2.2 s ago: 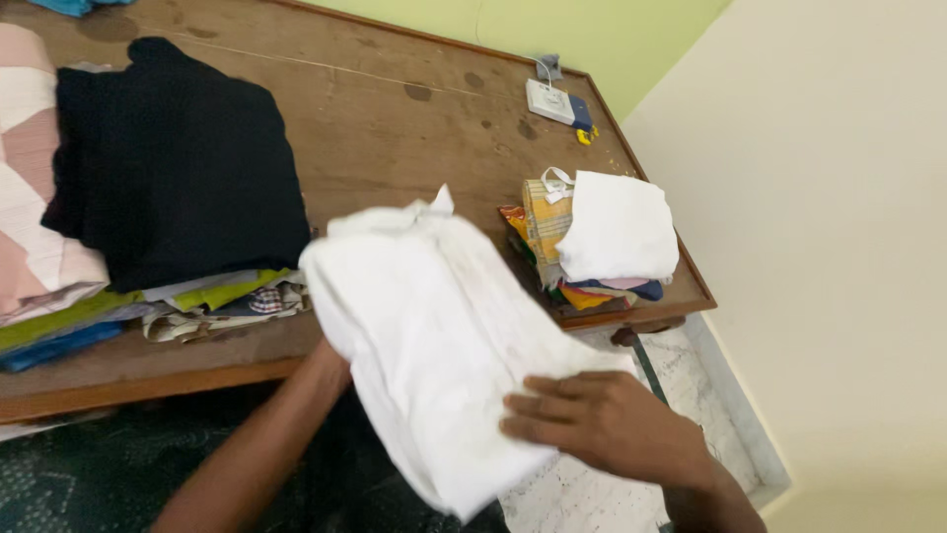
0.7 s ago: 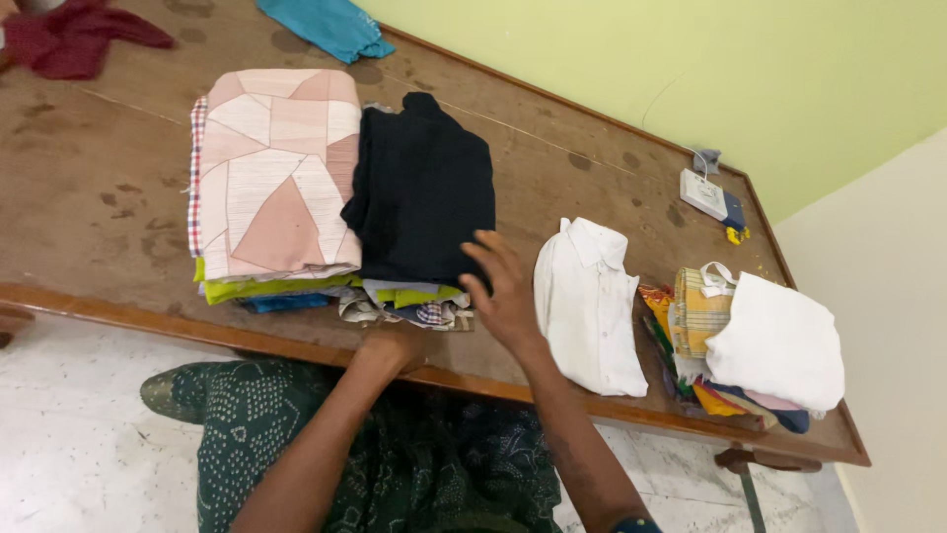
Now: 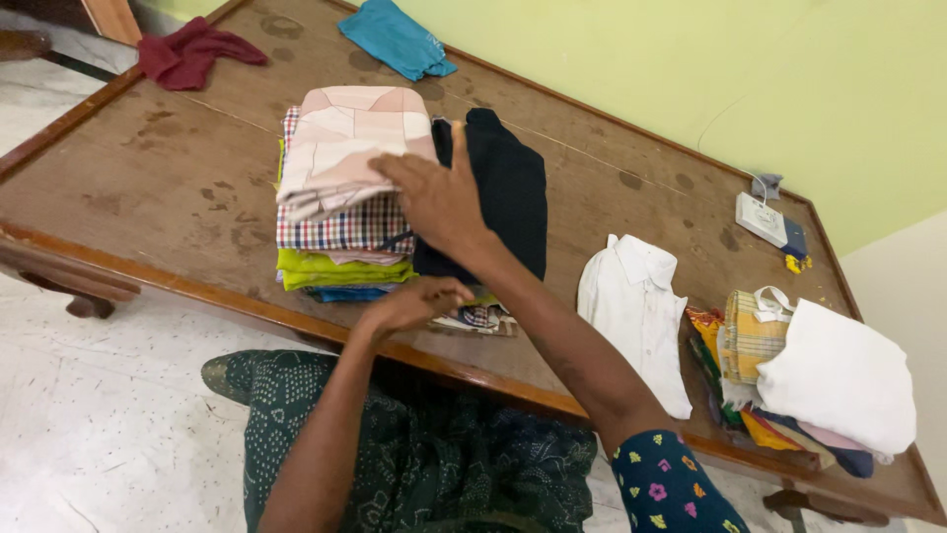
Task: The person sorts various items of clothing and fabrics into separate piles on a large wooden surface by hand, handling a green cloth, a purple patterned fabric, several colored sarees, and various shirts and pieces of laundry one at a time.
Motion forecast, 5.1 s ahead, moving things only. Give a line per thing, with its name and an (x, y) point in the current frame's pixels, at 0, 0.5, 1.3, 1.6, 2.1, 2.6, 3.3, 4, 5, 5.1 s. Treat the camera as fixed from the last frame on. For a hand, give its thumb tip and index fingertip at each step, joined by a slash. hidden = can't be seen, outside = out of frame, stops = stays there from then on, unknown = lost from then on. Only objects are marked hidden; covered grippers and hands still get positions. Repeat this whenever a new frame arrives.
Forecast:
pink geometric patterned cloth: (352, 148) (408, 328) (624, 384) (660, 286) (640, 291) (636, 310) (696, 313) stops
black folded garment: (503, 192) (503, 192) (503, 192) (503, 192) (503, 192) (503, 192) (503, 212) (496, 215) (527, 368) (538, 394)
left hand: (462, 306)/(467, 297) (419, 317)/(448, 319) (600, 345)/(596, 326) (624, 259)/(599, 227) (599, 373)/(597, 334) (536, 224)/(531, 169) (477, 204)/(481, 196) (461, 192)/(462, 180) (474, 347)/(489, 363) (480, 365)/(492, 384)
right hand: (403, 184)/(374, 160) (544, 425)/(506, 407) (665, 448)/(655, 408) (680, 328)/(707, 318) (618, 309)/(637, 288) (607, 332)/(618, 318) (520, 235)/(529, 247) (509, 217)/(508, 206) (565, 380)/(547, 343) (558, 412)/(537, 390)

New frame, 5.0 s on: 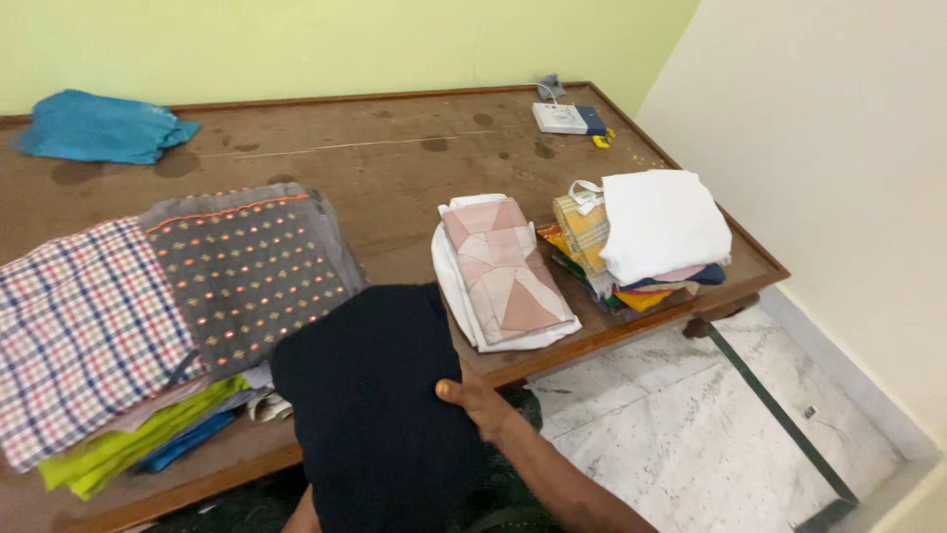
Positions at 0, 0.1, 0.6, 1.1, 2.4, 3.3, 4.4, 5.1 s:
black folded garment: (382, 407) (412, 420) (499, 367) (474, 261) (484, 209) stops
grey fabric with orange dots: (254, 274) (254, 274) (254, 274) (254, 274) (234, 262) (390, 374) (495, 260) (496, 267)
left hand: (361, 390)/(388, 393) (378, 402)/(404, 408) (399, 324)/(447, 329) (496, 317)/(480, 283) (274, 313)/(274, 290) (341, 352)/(379, 346) (519, 274)/(493, 238) (519, 333)/(505, 296)
right hand: (439, 384)/(423, 348) (459, 407)/(440, 392) (556, 343)/(528, 349) (517, 285)/(536, 267) (343, 341)/(339, 255) (520, 327)/(517, 284) (515, 243)/(527, 210) (505, 262)/(505, 244)

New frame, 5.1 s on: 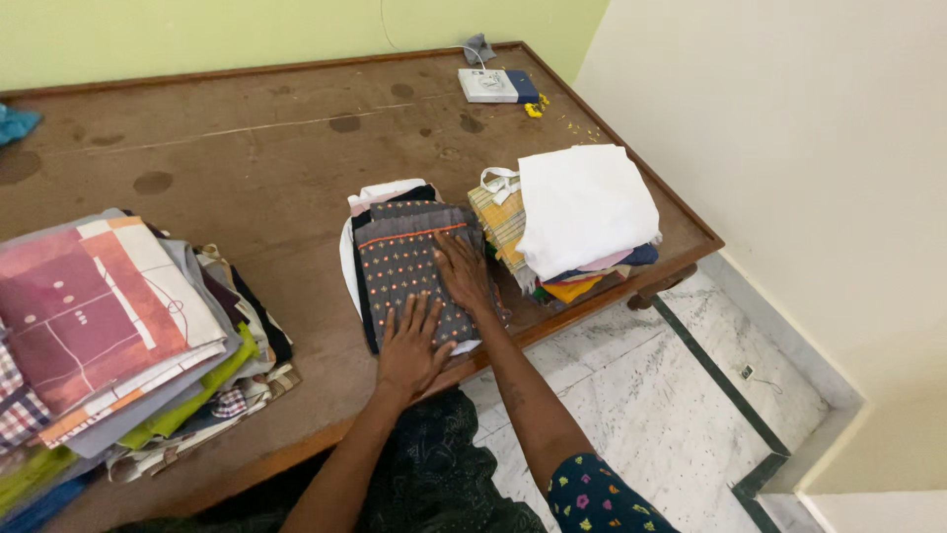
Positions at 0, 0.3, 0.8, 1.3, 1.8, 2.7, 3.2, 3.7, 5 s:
grey fabric with orange dots: (419, 269) (419, 271) (421, 274) (420, 276) (420, 213) stops
red, blue and white checked garment: (15, 400) (15, 400) (15, 400) (15, 400) (15, 400) outside outside (261, 404) (413, 281)
left hand: (453, 338)/(436, 297) (430, 393)/(415, 335) (430, 409)/(412, 347) (405, 374)/(398, 343) (11, 450)/outside outside outside (37, 404)/(160, 370) (450, 320)/(428, 284)
right hand: (438, 256)/(439, 235) (433, 261)/(435, 241) (439, 287)/(426, 279) (437, 275)/(432, 272) (444, 278)/(440, 279) outside outside (352, 386)/(335, 365) (420, 270)/(427, 245)

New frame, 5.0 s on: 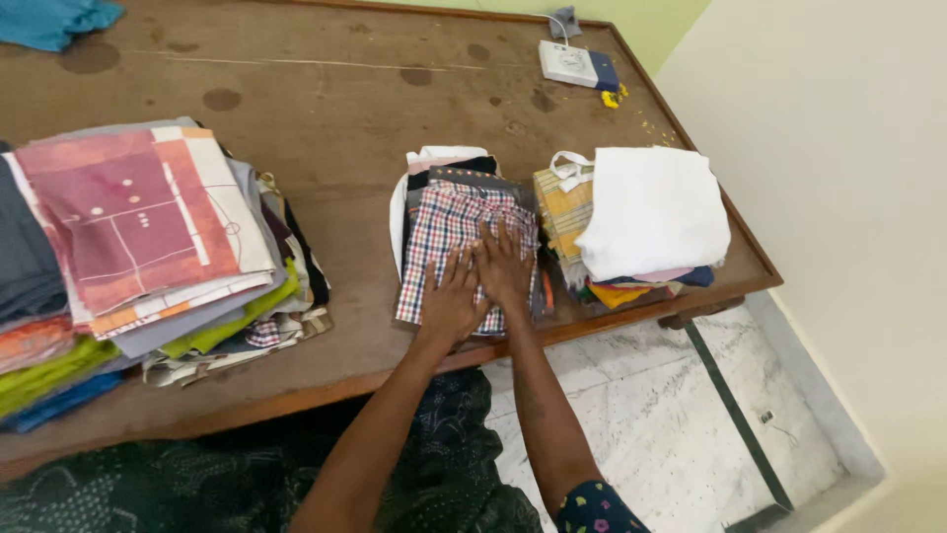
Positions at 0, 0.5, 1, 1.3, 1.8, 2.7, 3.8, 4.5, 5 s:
red, blue and white checked garment: (466, 252) (469, 259) (479, 256) (467, 282) (508, 264) stops
mauve, orange and white patterned cloth: (145, 219) (145, 219) (145, 219) (145, 219) (165, 217) (54, 367) (395, 378) (445, 253) (463, 259)
left hand: (495, 298)/(478, 258) (347, 316)/(340, 273) (129, 297)/(34, 252) (129, 290)/(37, 254) (126, 292)/(43, 254) (107, 334)/(181, 297) (258, 300)/(255, 259) (250, 293)/(255, 280) (241, 296)/(249, 281)
right hand: (474, 242)/(484, 219) (484, 247)/(495, 225) (491, 244)/(502, 223) (385, 252)/(385, 233) (221, 150)/(204, 105) outside/(161, 487) (437, 333)/(405, 308) (434, 231)/(471, 212) (444, 246)/(465, 223)

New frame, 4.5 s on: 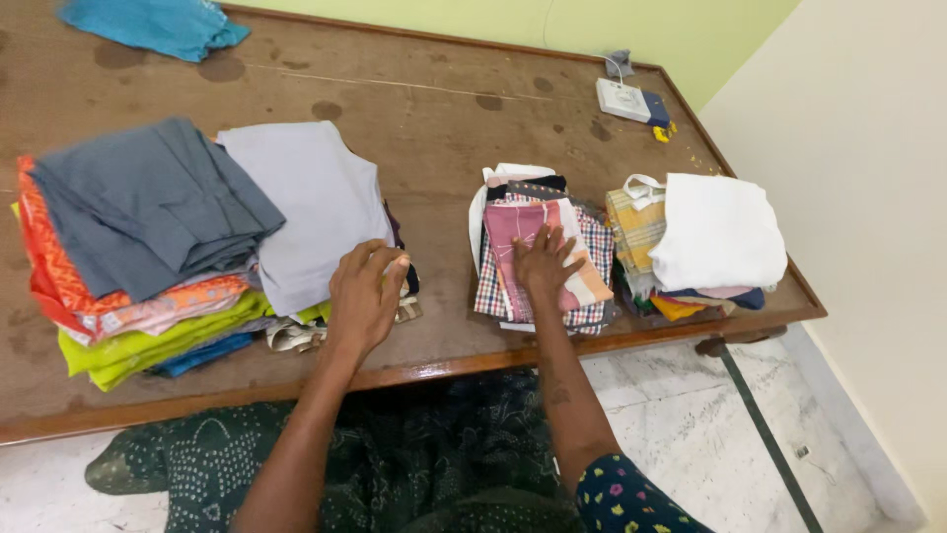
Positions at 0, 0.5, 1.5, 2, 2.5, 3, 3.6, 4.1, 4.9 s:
dark grey folded trousers: (155, 204) (155, 204) (195, 207) (204, 198) (181, 186) (302, 277) (512, 340) (616, 239) (564, 265)
left hand: (403, 266)/(401, 258) (400, 266)/(399, 257) (275, 247)/(304, 234) (297, 232)/(334, 219) (313, 236)/(349, 231) (290, 258)/(330, 226) (483, 321)/(498, 310) (428, 274)/(425, 275) (276, 233)/(290, 223)
right hand: (519, 239)/(551, 225) (528, 253)/(545, 235) (201, 171)/(151, 109) (193, 142)/(130, 104) (211, 131)/(185, 95) (394, 379)/(379, 319) (493, 318)/(469, 291) (569, 242)/(597, 210) (393, 214)/(392, 173)

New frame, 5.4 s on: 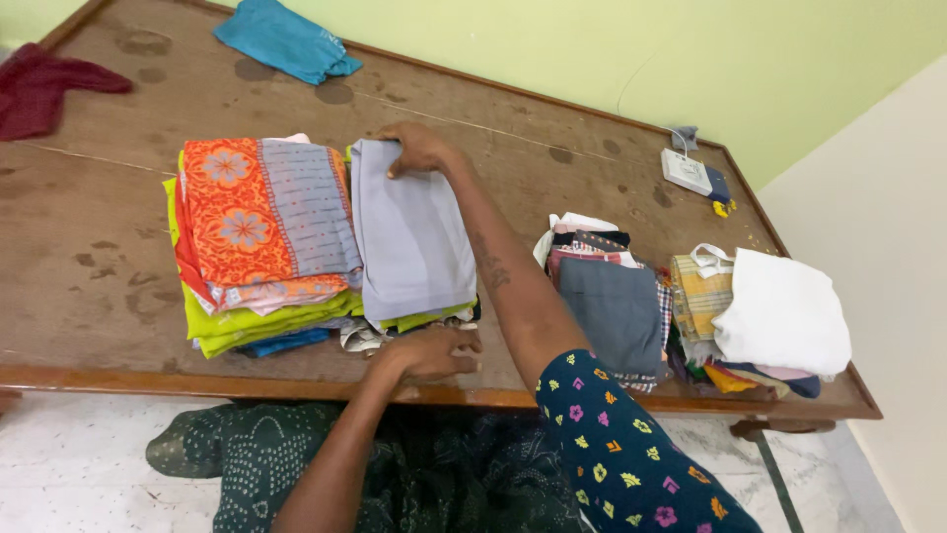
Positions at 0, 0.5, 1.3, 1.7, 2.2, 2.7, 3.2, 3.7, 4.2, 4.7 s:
light grey folded garment: (411, 234) (424, 255) (507, 383) (540, 378) (593, 304) (589, 305) (586, 306) (622, 308) (625, 320) (625, 320)
left hand: (476, 372)/(476, 355) (452, 296)/(466, 295) (508, 367)/(515, 311) (471, 315)/(465, 283) (483, 327)/(478, 307) (483, 331)/(476, 311) (480, 337)/(474, 318) (482, 345)/(475, 324) (475, 345)/(470, 321) (461, 373)/(455, 349)
right hand: (388, 180)/(372, 146) (458, 197)/(452, 175) (483, 371)/(479, 335) (573, 368)/(571, 347) (591, 276)/(626, 271) (592, 261)/(619, 232) (536, 238)/(541, 227) (605, 230)/(634, 221) (610, 256)/(630, 237) (500, 249)/(505, 235)

